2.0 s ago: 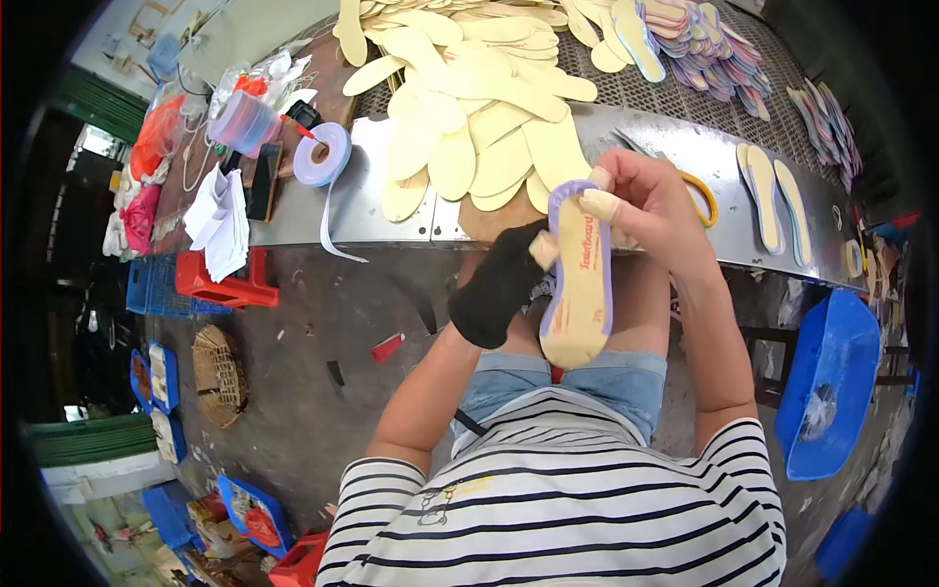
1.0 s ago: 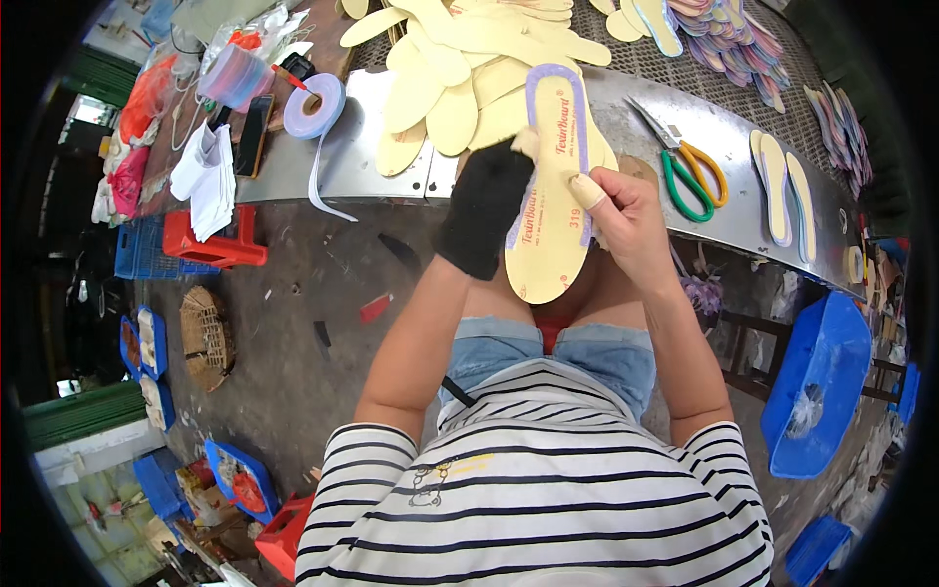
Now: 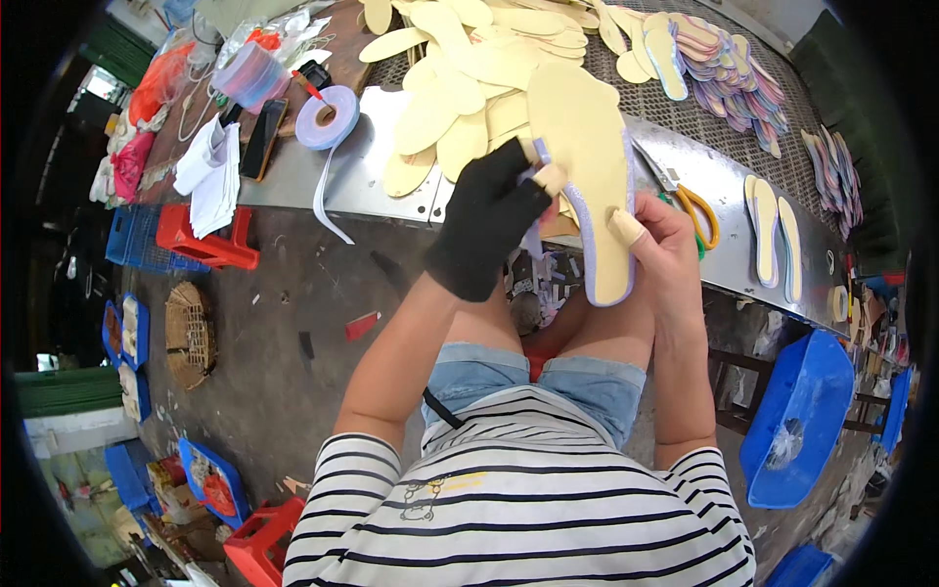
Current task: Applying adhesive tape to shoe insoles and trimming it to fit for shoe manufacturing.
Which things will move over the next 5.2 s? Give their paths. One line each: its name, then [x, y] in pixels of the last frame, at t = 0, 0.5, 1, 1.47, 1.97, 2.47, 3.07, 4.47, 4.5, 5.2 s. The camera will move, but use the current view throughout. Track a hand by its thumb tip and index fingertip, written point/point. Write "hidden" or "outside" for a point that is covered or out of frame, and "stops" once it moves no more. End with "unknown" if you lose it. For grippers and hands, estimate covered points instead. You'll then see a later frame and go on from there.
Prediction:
yellow insole with purple taped edge: [590, 176] [598, 211] [578, 170] [758, 183] [766, 228] stops
yellow insole: hidden hidden hidden hidden hidden hidden hidden [530, 75] [532, 69] [579, 193]
short strip of purple tape: hidden hidden hidden [514, 242] [548, 230] [617, 240] [587, 224] [609, 199] [610, 198] [641, 278]
left hand: [550, 166]/[560, 181] [564, 172]/[566, 196] [563, 173]/[568, 193] [528, 183]/[542, 191] [550, 172]/[564, 152] [587, 240]/[594, 247] [498, 79]/[482, 47] [506, 176]/[496, 142] [504, 175]/[496, 142] [527, 113]/[522, 106]
right hand: [614, 219]/[605, 217] [641, 205]/[624, 218] [611, 206]/[601, 208] [766, 241]/[762, 229] [727, 252]/[736, 236] [654, 217]/[653, 206] [582, 207]/[575, 198] [588, 90]/[591, 108] [587, 77]/[591, 96] [630, 255]/[637, 263]

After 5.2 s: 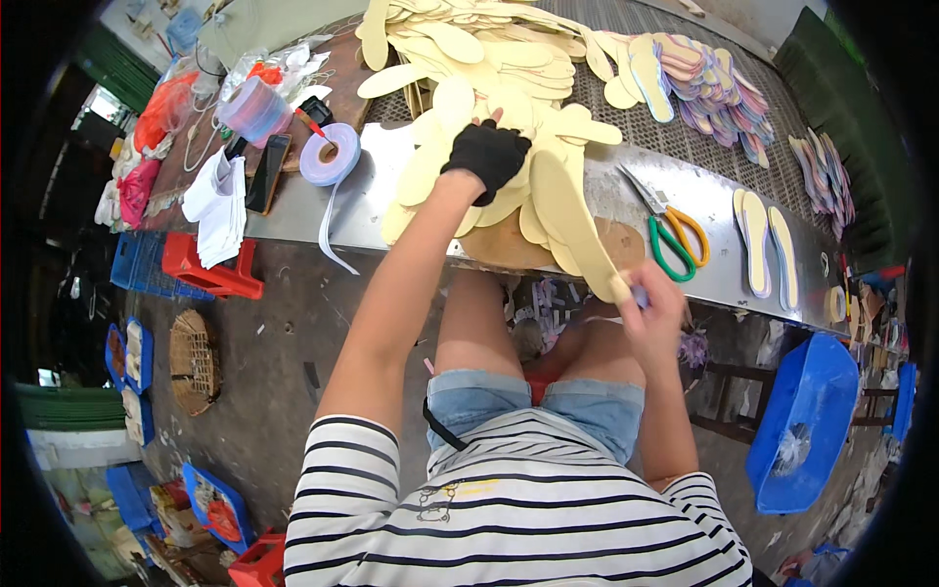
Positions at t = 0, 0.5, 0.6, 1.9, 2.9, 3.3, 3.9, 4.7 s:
yellow insole: [572, 223] [564, 196] [470, 172] [671, 397] [544, 241] [553, 253] [546, 237] [542, 191]
short strip of purple tape: [634, 301] [619, 333] [643, 299] [653, 273] [608, 299] [602, 261] [591, 294] [582, 226]
left hand: [522, 146]/[517, 139] [540, 191]/[542, 172] [455, 176]/[439, 150] [639, 405]/[646, 385] [553, 255]/[546, 223] [563, 265]/[554, 232] [579, 228]/[588, 198] [551, 207]/[550, 183]
right hand: [622, 280]/[630, 287] [627, 279]/[620, 276] [695, 234]/[652, 214] [760, 273]/[674, 186] [615, 243]/[608, 226] [602, 243]/[593, 234] [582, 226]/[583, 226] [578, 238]/[584, 241]

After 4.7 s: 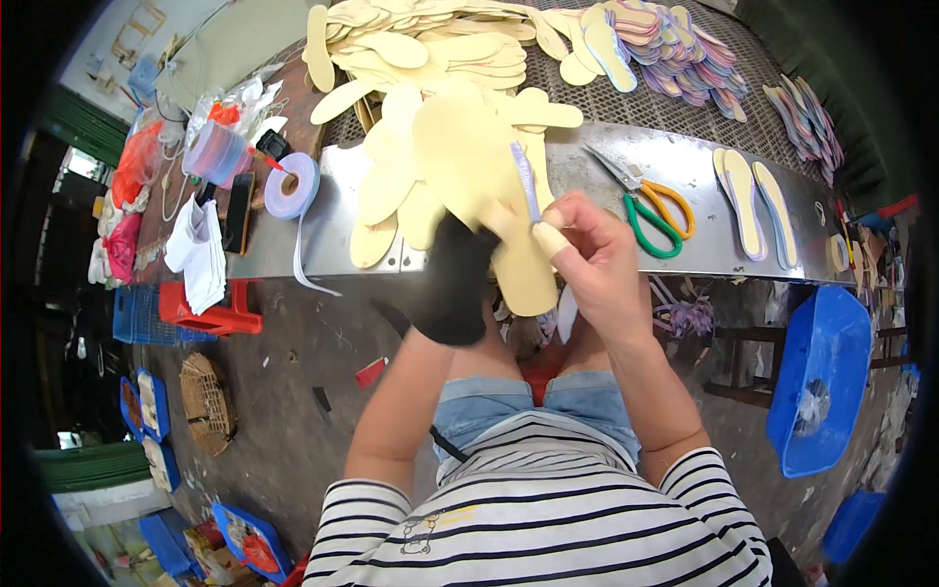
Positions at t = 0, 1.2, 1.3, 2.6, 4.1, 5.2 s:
yellow insole: [491, 191] [438, 208] [446, 216] [511, 339] [468, 248] [449, 307]
short strip of purple tape: [540, 220] [468, 191] [486, 220] [600, 293] [534, 270] [462, 287]
left hand: [503, 206]/[502, 179] [453, 224]/[491, 213] [471, 225]/[475, 208] [537, 347]/[542, 324] [496, 244]/[513, 222] [448, 275]/[463, 276]
right hand: [538, 234]/[545, 236] [520, 277]/[521, 274] [522, 276]/[516, 278] [635, 288]/[636, 273] [543, 257]/[542, 257] [666, 231]/[667, 210]

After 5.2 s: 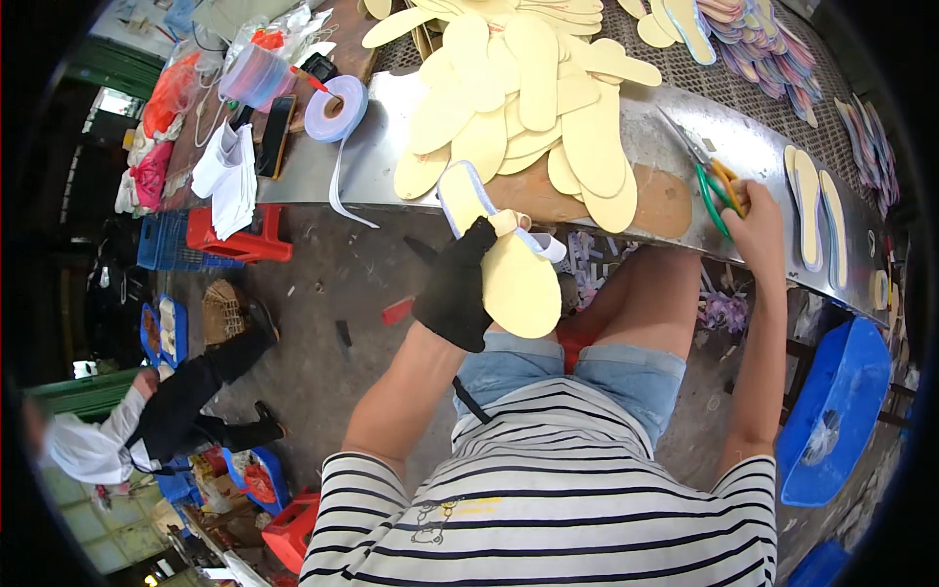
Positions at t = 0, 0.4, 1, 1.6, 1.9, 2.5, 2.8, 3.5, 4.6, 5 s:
yellow insole: [499, 252] [523, 258] [553, 275] [592, 221] [585, 206] [660, 272] [678, 269] [624, 327] [608, 224] [626, 247]
scissors with green and orange handles: [706, 173] [604, 341] [605, 333] [710, 169] stops
short strip of purple tape: [516, 232] [527, 233] [552, 251] [566, 196] [581, 176] [648, 272] [643, 265] [645, 304] [632, 199] [626, 226]
left hand: [504, 216]/[518, 220] [501, 215]/[519, 222] [530, 233]/[543, 234] [586, 219]/[577, 200] [599, 229]/[590, 202] [618, 230]/[623, 202] [622, 180]/[627, 187] [615, 195]/[621, 196] [580, 159]/[589, 171] [598, 201]/[607, 205]
right hand: [732, 215]/[735, 193] [590, 375]/[616, 342] [594, 367]/[623, 339] [621, 272]/[627, 278] [616, 252]/[627, 258] [650, 188]/[650, 208] [650, 208]/[652, 230] [629, 219]/[596, 230] [615, 244]/[617, 265] [650, 242]/[640, 256]

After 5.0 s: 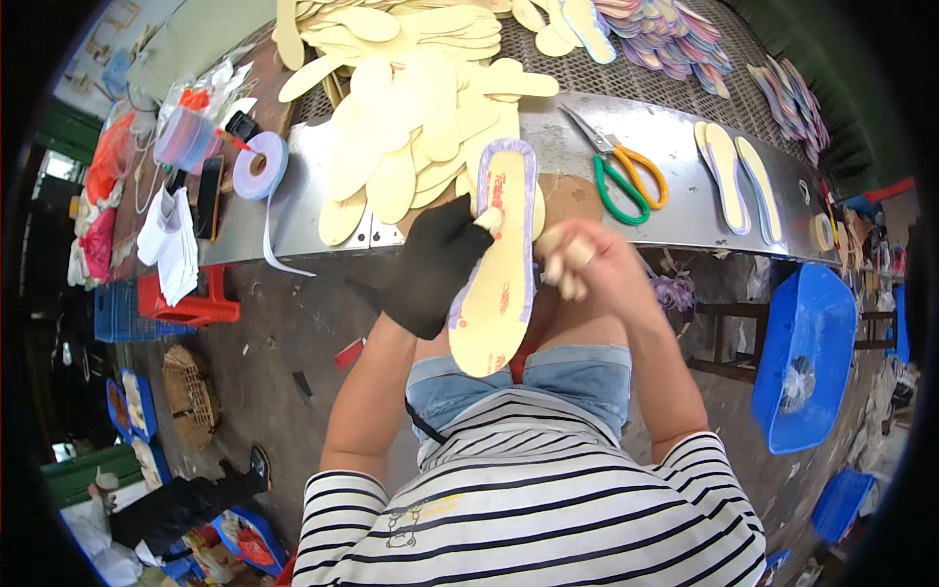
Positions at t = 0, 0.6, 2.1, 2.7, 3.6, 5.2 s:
yellow insole: [496, 257] [507, 266] [724, 336] [767, 231] [725, 179] [725, 179]
left hand: [496, 217]/[508, 219] [536, 226]/[535, 248] [751, 393]/[747, 383] [536, 363]/[535, 355] [334, 307]/[392, 295] [437, 263]/[465, 246]
right hand: [554, 245]/[548, 259] [611, 250]/[625, 213] [682, 363]/[696, 334] [746, 293]/[760, 275] [459, 258]/[446, 228] [659, 388]/[645, 373]

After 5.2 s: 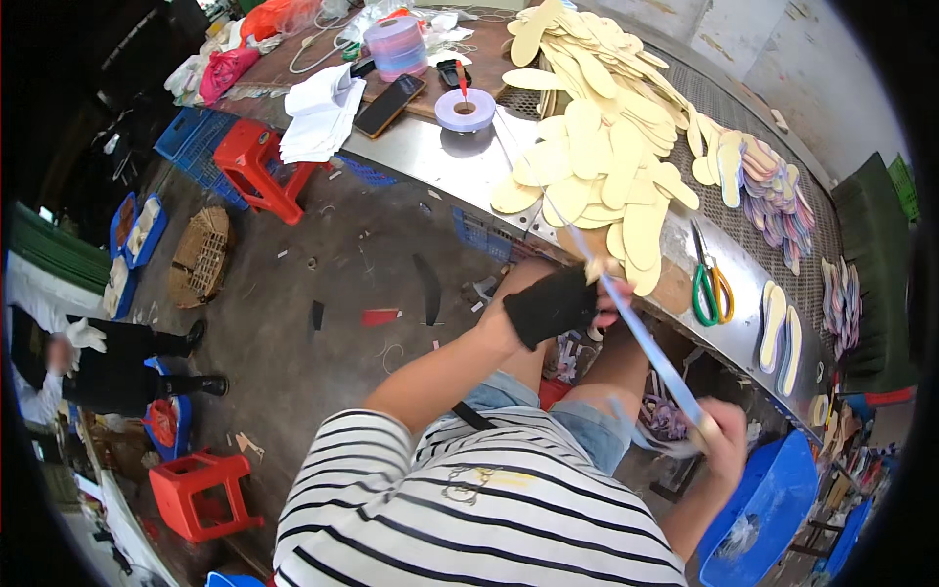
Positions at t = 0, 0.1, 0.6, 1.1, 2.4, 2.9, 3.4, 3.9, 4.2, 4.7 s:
scissors with green and orange handles: [707, 276] [707, 276] [707, 276] [707, 276] [707, 276] [707, 276] [707, 276] [623, 363] [609, 371] [715, 317]
long strip of purple tape: [646, 345] [676, 342] [550, 369] [502, 385] [468, 327] [504, 345] [646, 360] [542, 369] [554, 373] [572, 375]
left hand: [597, 270]/[616, 271] [606, 220]/[623, 227] [325, 242]/[348, 240] [305, 259]/[327, 248] [484, 235]/[500, 215] [455, 241]/[442, 210] [601, 297]/[594, 297] [568, 306]/[570, 303] [576, 316]/[576, 315] [617, 315]/[620, 303]
right hand: [699, 422]/[686, 416] [756, 500]/[745, 485] [785, 466]/[772, 472] [741, 447]/[729, 460] [494, 264]/[498, 259] [586, 263]/[585, 258] [714, 299]/[724, 288] [612, 385]/[627, 369] [600, 386]/[615, 374] [713, 337]/[721, 331]

